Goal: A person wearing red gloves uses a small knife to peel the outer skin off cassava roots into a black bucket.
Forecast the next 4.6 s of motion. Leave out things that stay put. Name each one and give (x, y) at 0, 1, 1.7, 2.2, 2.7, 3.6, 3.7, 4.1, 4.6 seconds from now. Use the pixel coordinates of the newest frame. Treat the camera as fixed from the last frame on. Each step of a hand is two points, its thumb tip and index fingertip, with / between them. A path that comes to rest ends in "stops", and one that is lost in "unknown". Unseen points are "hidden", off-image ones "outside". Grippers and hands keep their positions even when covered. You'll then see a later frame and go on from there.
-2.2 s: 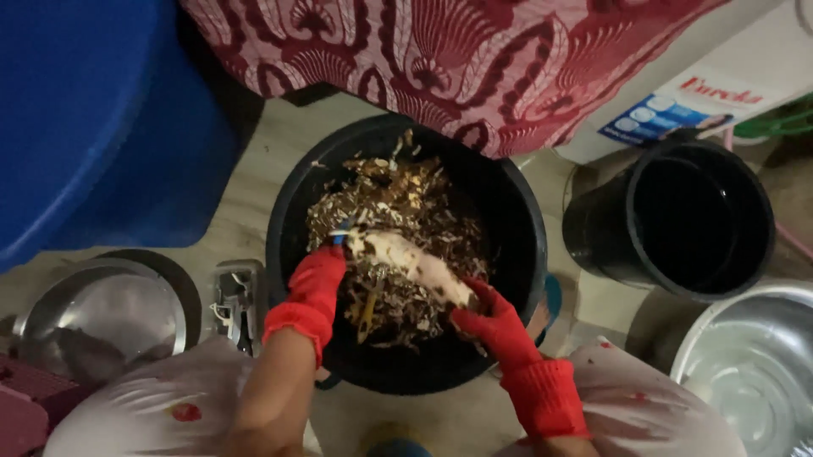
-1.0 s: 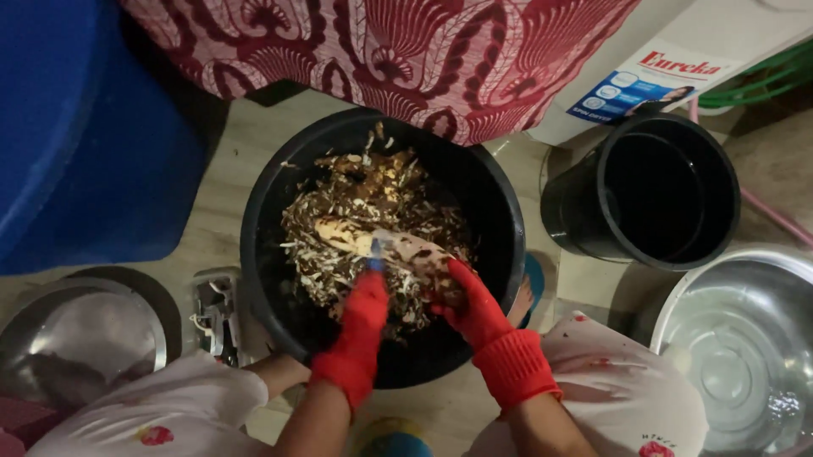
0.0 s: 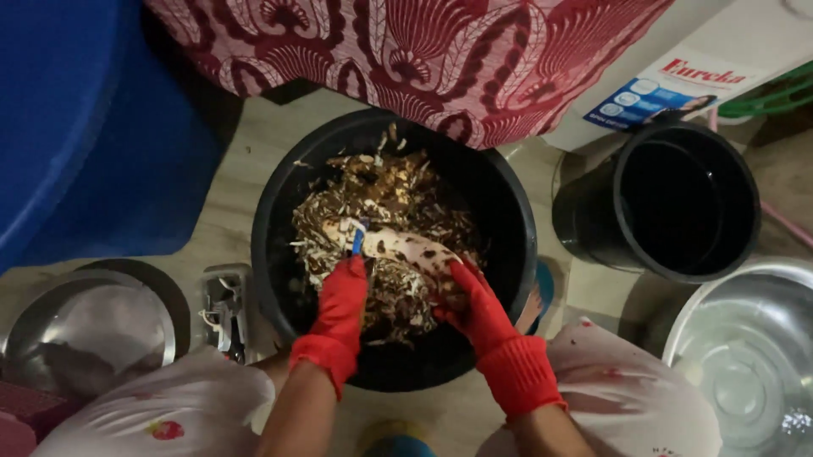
long partly peeled cassava root: (401, 246) (398, 251) (395, 257) (392, 257) (391, 257) (391, 257) (391, 258) (382, 253) (383, 277)
blue peeler knife: (357, 245) (349, 238) (367, 258) (412, 278) (373, 267) (350, 274) (381, 284) (382, 288) (368, 296)
left hand: (366, 258)/(359, 263) (363, 260)/(358, 267) (374, 281)/(370, 285) (374, 287)/(372, 283) (385, 290)/(381, 295) (370, 269)/(371, 277) (380, 262)/(391, 270) (386, 266)/(387, 268) (380, 293)/(376, 294)
right hand: (447, 257)/(457, 257) (461, 258)/(436, 283) (466, 254)/(437, 282) (467, 252)/(436, 279) (469, 261)/(438, 280) (472, 265)/(439, 285) (464, 265)/(436, 284) (410, 316)/(416, 261) (415, 292)/(432, 261)

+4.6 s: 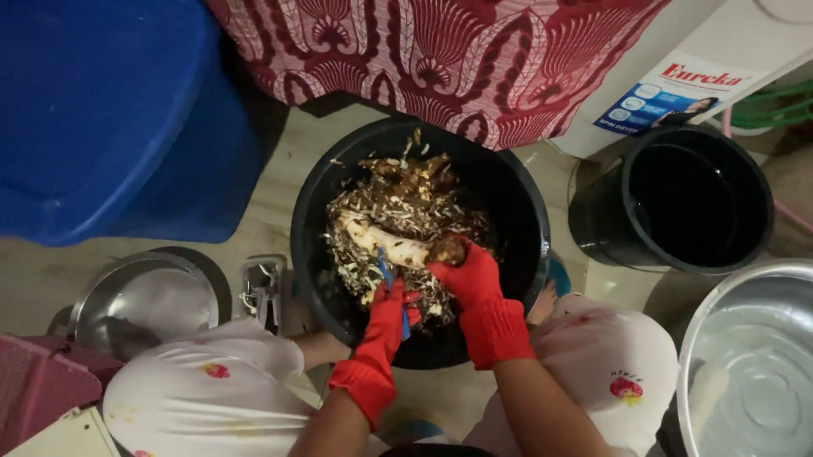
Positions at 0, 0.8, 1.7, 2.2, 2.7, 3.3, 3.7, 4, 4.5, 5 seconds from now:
long partly peeled cassava root: (404, 250) (453, 240) (452, 245) (451, 257) (453, 251) (450, 249) stops
blue peeler knife: (390, 282) (405, 240) (397, 247) (380, 245) (431, 255) (393, 243) (388, 241) (385, 242) (400, 247) (344, 244)
left hand: (401, 278)/(397, 282) (409, 256)/(401, 253) (384, 273)/(396, 269) (387, 262)/(375, 264) (411, 288)/(414, 276) (399, 262)/(390, 264) (391, 262)/(382, 263) (385, 262)/(386, 268) (402, 266)/(390, 261) (342, 253)/(360, 267)
right hand: (432, 264)/(449, 239) (482, 222)/(508, 219) (489, 216)/(517, 225) (488, 258)/(513, 242) (466, 272)/(501, 233) (499, 222)/(504, 253) (493, 222)/(497, 250) (497, 229)/(488, 252) (493, 232)/(475, 248) (491, 223)/(492, 239)

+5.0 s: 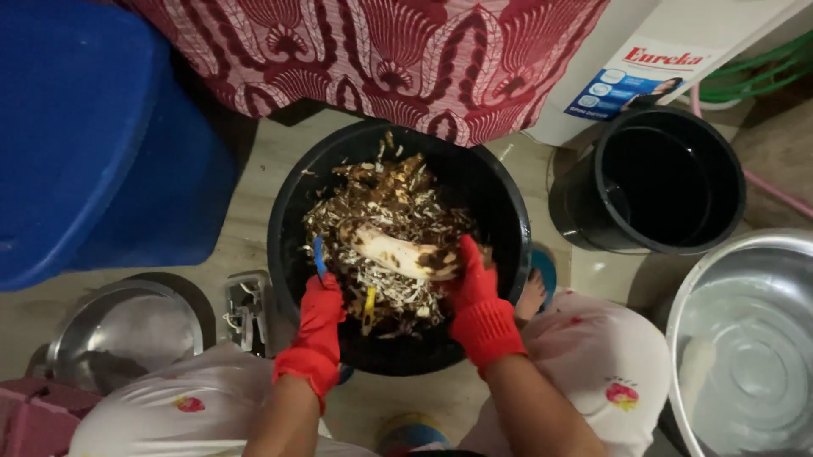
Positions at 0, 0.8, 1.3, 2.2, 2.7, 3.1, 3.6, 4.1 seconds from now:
long partly peeled cassava root: (417, 259) (451, 250) (449, 242) (439, 247) (432, 251) (430, 252) (427, 262) (428, 286)
blue peeler knife: (319, 258) (428, 272) (433, 253) (439, 271) (429, 285) (392, 249) (407, 246) (395, 221)
left hand: (317, 267)/(338, 279) (431, 287)/(425, 287) (440, 274)/(454, 285) (437, 279)/(467, 296) (426, 276)/(451, 299) (397, 252)/(414, 257) (399, 277)/(390, 254) (375, 257)/(368, 230)
right hand: (458, 227)/(464, 240) (475, 205)/(484, 198) (468, 235)/(478, 216) (473, 234)/(460, 220) (461, 216)/(457, 212) (429, 252)/(445, 224) (395, 261)/(415, 224) (399, 287)/(409, 260)

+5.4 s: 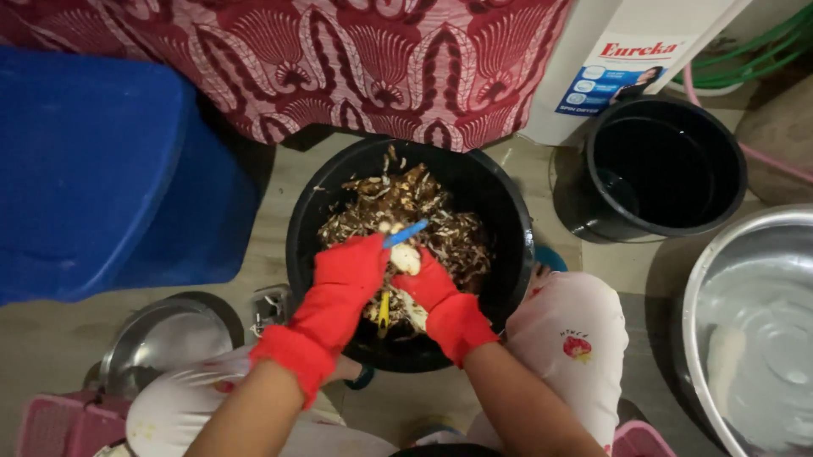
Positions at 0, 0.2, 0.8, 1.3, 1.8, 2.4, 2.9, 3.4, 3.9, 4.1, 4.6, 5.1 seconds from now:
long partly peeled cassava root: (406, 270) (406, 271) (422, 273) (432, 274) (447, 273) (443, 272) (447, 274) (448, 264) (444, 256) (440, 267) (448, 274) (442, 278)
blue peeler knife: (403, 235) (403, 231) (409, 236) (422, 271) (424, 255) (434, 261) (406, 233) (401, 229) (420, 196) (416, 185) (422, 208) (433, 231)
left hand: (386, 254)/(375, 252) (389, 249)/(380, 236) (391, 253)/(383, 237) (399, 280)/(394, 263) (412, 269)/(408, 257) (414, 271)/(413, 275) (431, 240)/(424, 220) (432, 238)/(414, 232) (407, 219)/(400, 206) (404, 205)/(393, 200) (413, 233)/(404, 233) (417, 244)/(411, 232)
right hand: (378, 280)/(399, 250) (382, 273)/(406, 239) (395, 278)/(405, 247) (410, 278)/(417, 254) (433, 279)/(436, 252) (427, 288)/(429, 259) (437, 301)/(437, 283) (430, 289)/(463, 249) (418, 252)/(439, 207) (418, 247)/(432, 215) (418, 255)/(434, 215) (413, 252)/(427, 229)

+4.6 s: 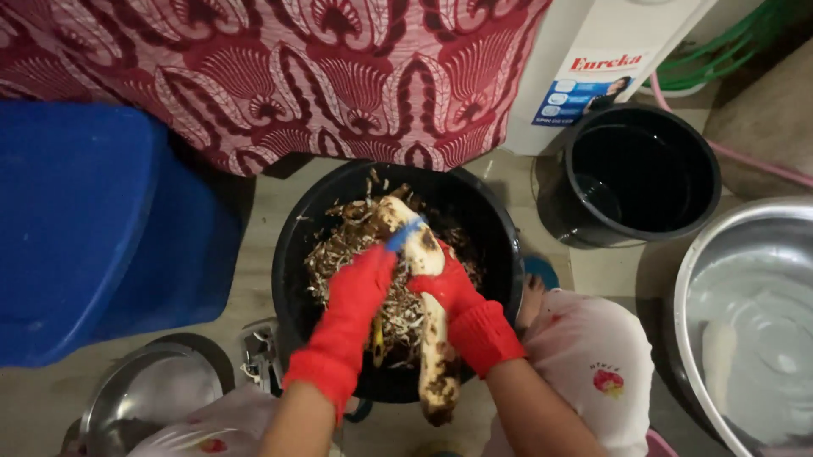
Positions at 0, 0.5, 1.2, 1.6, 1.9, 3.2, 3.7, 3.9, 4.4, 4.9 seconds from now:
long partly peeled cassava root: (433, 301) (427, 306) (421, 305) (424, 311) (432, 325) (454, 330) (466, 326) stops
blue peeler knife: (401, 236) (414, 258) (407, 242) (381, 205) (409, 254) (404, 265) (408, 278) (398, 253) (403, 277) (366, 265)
left hand: (394, 263)/(385, 263) (399, 274)/(392, 261) (395, 250)/(388, 248) (377, 222)/(372, 226) (397, 266)/(392, 261) (389, 285)/(390, 285) (389, 291)/(390, 292) (389, 283)/(386, 274) (392, 297)/(393, 296) (385, 253)/(385, 256)
right hand: (401, 284)/(415, 241) (395, 283)/(408, 257) (395, 266)/(407, 256) (410, 272)/(404, 290) (414, 272)/(408, 295) (427, 275)/(414, 301) (445, 265)/(416, 289) (445, 268)/(415, 293) (425, 280)/(416, 289) (427, 283)/(437, 272)

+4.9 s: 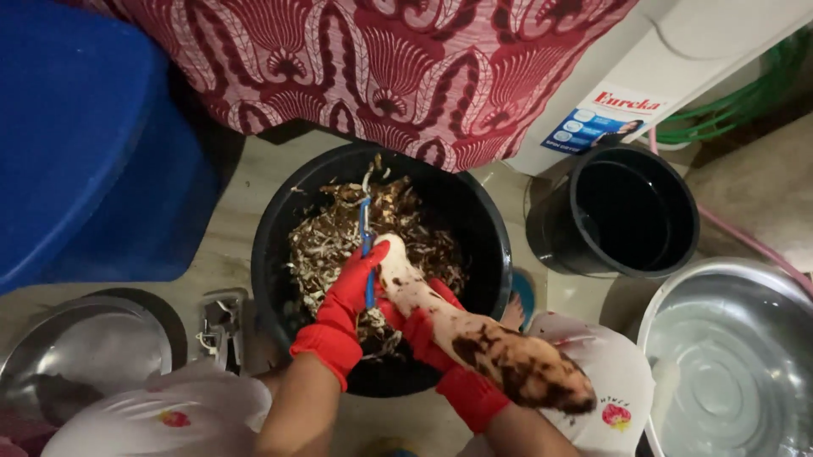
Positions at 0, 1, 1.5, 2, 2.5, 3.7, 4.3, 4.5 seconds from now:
long partly peeled cassava root: (464, 330) (507, 262) (505, 264) (504, 264) (505, 264) (437, 271) (421, 279) (422, 276)
blue peeler knife: (367, 250) (412, 271) (416, 278) (406, 280) (408, 288) (429, 257) (390, 226) (387, 220)
left hand: (391, 241)/(387, 245) (408, 299)/(397, 291) (409, 306)/(398, 292) (399, 302)/(392, 297) (401, 311)/(390, 308) (413, 268)/(410, 253) (374, 243)/(364, 224) (379, 256)/(370, 239)
right hand: (436, 280)/(450, 272) (470, 254)/(479, 242) (471, 257)/(478, 246) (469, 255)/(474, 248) (463, 261)/(473, 250) (413, 290)/(432, 253) (391, 305)/(414, 248) (386, 311)/(416, 242)

